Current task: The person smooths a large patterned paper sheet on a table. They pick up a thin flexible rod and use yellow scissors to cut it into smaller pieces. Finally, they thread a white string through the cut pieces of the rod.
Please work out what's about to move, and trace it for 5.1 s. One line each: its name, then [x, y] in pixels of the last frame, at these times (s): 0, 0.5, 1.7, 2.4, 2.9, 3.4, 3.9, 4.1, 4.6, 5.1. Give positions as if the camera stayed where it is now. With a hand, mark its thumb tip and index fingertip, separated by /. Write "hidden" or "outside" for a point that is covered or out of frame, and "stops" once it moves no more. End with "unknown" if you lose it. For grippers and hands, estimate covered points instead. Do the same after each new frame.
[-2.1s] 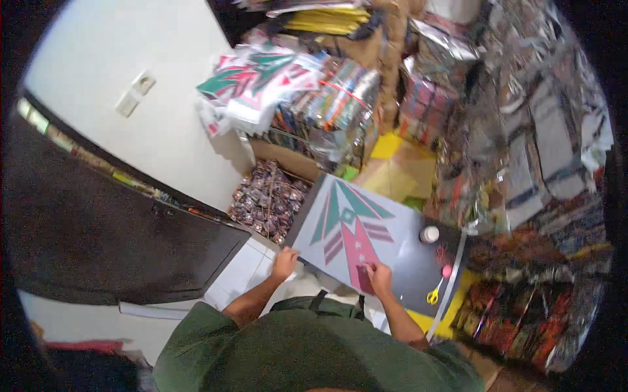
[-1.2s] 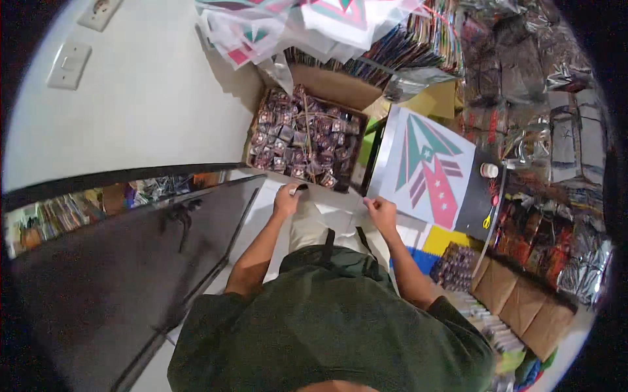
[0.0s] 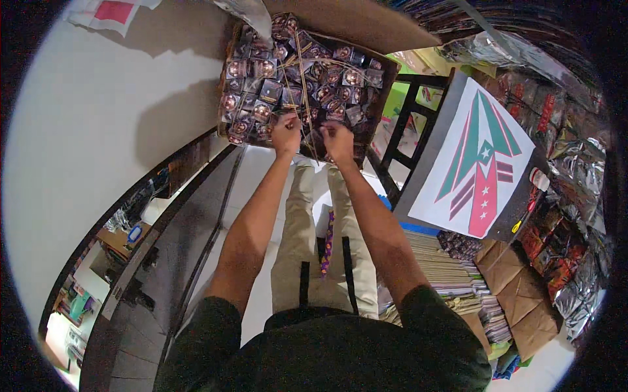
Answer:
thin bamboo kite frame: [300, 61] [303, 62] [298, 62] [312, 73] [286, 80] [303, 75] [356, 48] [395, 70] [411, 128] [468, 178]
yellow-handled scissors: [517, 224] [517, 224] [517, 224] [517, 224] [517, 224] [517, 224] [517, 224] [517, 224] [517, 224] [508, 206]
left hand: [297, 119]/[293, 115] [306, 131]/[302, 122] [287, 143]/[287, 139] [277, 186]/[280, 185] [280, 126]/[282, 106] [300, 135]/[306, 94] [350, 209]/[344, 104] [399, 146]/[403, 111] [415, 176]/[417, 147] [465, 230]/[466, 208]
right hand: [321, 128]/[324, 125] [311, 119]/[314, 117] [313, 130]/[314, 129] [321, 141]/[322, 139] [317, 179]/[319, 172] [344, 214]/[351, 201] [391, 319]/[406, 306] [430, 333]/[448, 322] [488, 259]/[491, 256] [510, 212]/[510, 209]

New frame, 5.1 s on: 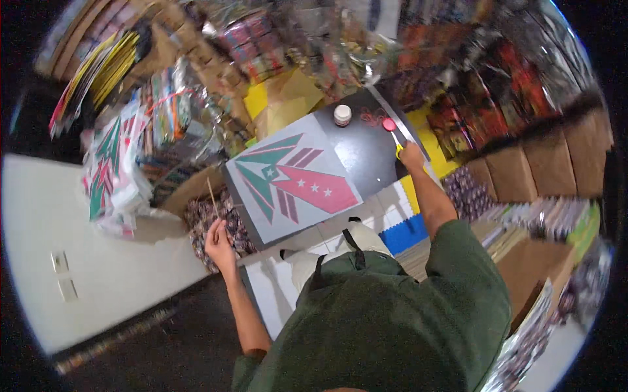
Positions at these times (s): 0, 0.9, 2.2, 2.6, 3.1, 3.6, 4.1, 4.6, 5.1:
thin bamboo kite frame: [216, 209] [243, 193] [260, 182] [261, 185] [259, 185] [258, 184] [257, 180] [256, 178] [239, 182]
yellow-handled scissors: [398, 148] [390, 170] [300, 210] [301, 212] [302, 208] [305, 202] [303, 200] [304, 202] [314, 205]
left hand: [220, 226]/[218, 219] [248, 212]/[248, 206] [273, 201]/[270, 195] [274, 205]/[272, 198] [271, 204]/[267, 197] [271, 201]/[269, 195] [270, 199]/[267, 192] [269, 199]/[265, 192] [254, 201]/[253, 193]
right hand: [404, 149]/[406, 146] [387, 173]/[378, 165] [312, 192]/[289, 229] [311, 192]/[292, 227] [310, 181]/[289, 221] [310, 176]/[298, 217] [310, 174]/[300, 213] [311, 176]/[294, 220] [319, 181]/[304, 222]

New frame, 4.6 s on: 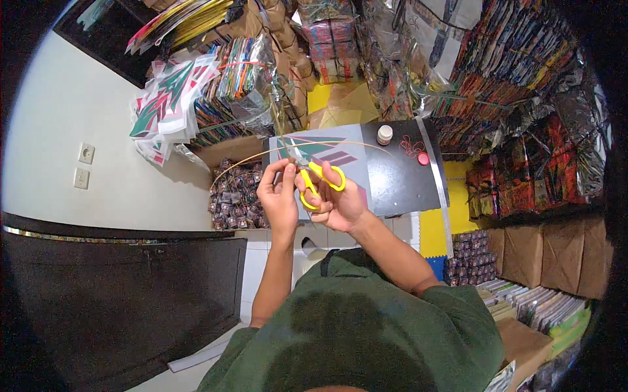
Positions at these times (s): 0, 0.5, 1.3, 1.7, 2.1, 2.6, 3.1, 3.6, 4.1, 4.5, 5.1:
thin bamboo kite frame: [286, 147] [272, 145] [280, 152] [280, 152] [281, 152] [267, 153] [300, 158] [310, 166] stops
yellow-handled scissors: [315, 176] [321, 183] [307, 180] [307, 181] [306, 182] [342, 227] [373, 201] [343, 186] [340, 186] stops
left hand: [290, 166]/[289, 161] [278, 164]/[280, 158] [285, 169]/[286, 166] [284, 170]/[285, 166] [283, 172]/[283, 166] [272, 171]/[272, 165] [290, 176]/[291, 171] [296, 186]/[297, 178] stops
right hand: [328, 158]/[301, 187] [333, 164]/[308, 192] [318, 162]/[294, 188] [318, 162]/[295, 189] [315, 164]/[297, 188] [345, 226]/[332, 237] [368, 215]/[373, 193] [346, 201]/[347, 178] [347, 200]/[349, 176] [352, 193]/[348, 172] [347, 194]/[343, 176]

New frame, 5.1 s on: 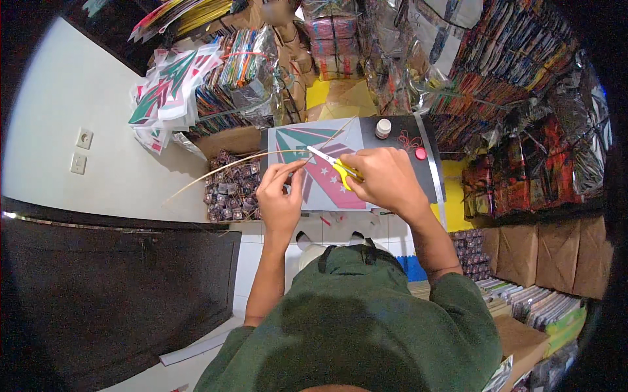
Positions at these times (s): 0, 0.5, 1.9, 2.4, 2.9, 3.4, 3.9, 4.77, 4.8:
thin bamboo kite frame: [317, 150] [317, 152] [297, 149] [285, 157] [287, 158] [288, 161] stops
yellow-handled scissors: [339, 167] [338, 165] [398, 165] [391, 185] [330, 155] [316, 143] [316, 142] stops
left hand: [299, 170]/[301, 160] [299, 172]/[303, 161] [289, 172]/[289, 162] [281, 177]/[284, 171] [284, 173]/[288, 168] [282, 177]/[287, 173] [285, 177]/[288, 171] [285, 182]/[292, 179] [285, 182]/[291, 178]
right hand: [348, 177]/[344, 160] [342, 175]/[345, 163] [388, 168]/[400, 165] [385, 185]/[392, 184] [316, 173]/[312, 154] [297, 161]/[298, 132] [297, 160]/[298, 130] [296, 151]/[303, 119] [296, 151]/[303, 119]

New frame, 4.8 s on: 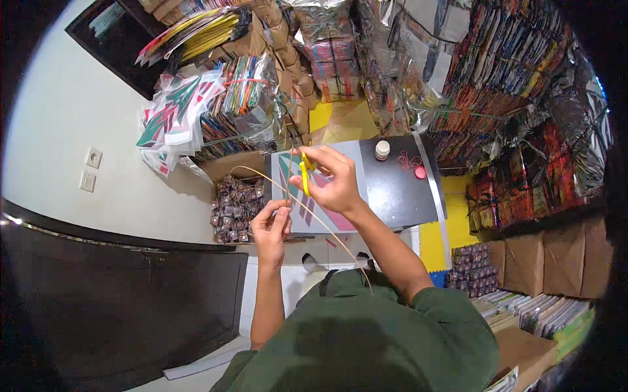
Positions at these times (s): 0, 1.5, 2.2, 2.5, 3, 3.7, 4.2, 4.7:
thin bamboo kite frame: [287, 192] [260, 181] [180, 153] [196, 146] [211, 132] [200, 67] [176, 76] [184, 85]
yellow-handled scissors: [304, 169] [407, 203] [405, 197] stops
left hand: [283, 207]/[289, 204] [262, 199]/[264, 192] [183, 155]/[181, 149] [201, 159]/[202, 152] [208, 160]/[212, 153] [194, 188]/[196, 186] [194, 193]/[194, 190] [210, 198]/[209, 194]
right hand: [291, 180]/[297, 149] [403, 204]/[410, 201] [320, 218]/[320, 216] [251, 209]/[251, 197] [246, 197]/[245, 194] [201, 188]/[207, 181] [197, 190]/[201, 188] [213, 197]/[215, 190]

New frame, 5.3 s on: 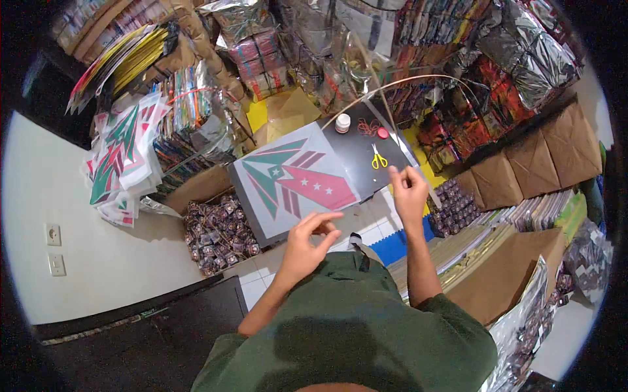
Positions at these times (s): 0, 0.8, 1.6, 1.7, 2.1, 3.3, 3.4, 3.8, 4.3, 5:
thin bamboo kite frame: [380, 88] [235, 258] [235, 214] [242, 204] [250, 173] [220, 207] [216, 205] [261, 159] [236, 168] [221, 187]
left hand: [335, 231]/[338, 217] [251, 250]/[234, 240] [238, 224]/[239, 217] [246, 216]/[249, 209] [256, 184]/[257, 180] [273, 194]/[275, 192] [271, 192]/[275, 190] [263, 180]/[267, 180] [237, 194]/[244, 192] [223, 209]/[229, 205]
right hand: [389, 171]/[394, 175] [314, 243]/[308, 244] [338, 211]/[341, 210] [349, 202]/[349, 201] [355, 138]/[351, 126] [342, 131]/[343, 128] [342, 127]/[343, 124] [307, 123]/[297, 111] [250, 140]/[239, 122] [237, 171]/[222, 152]

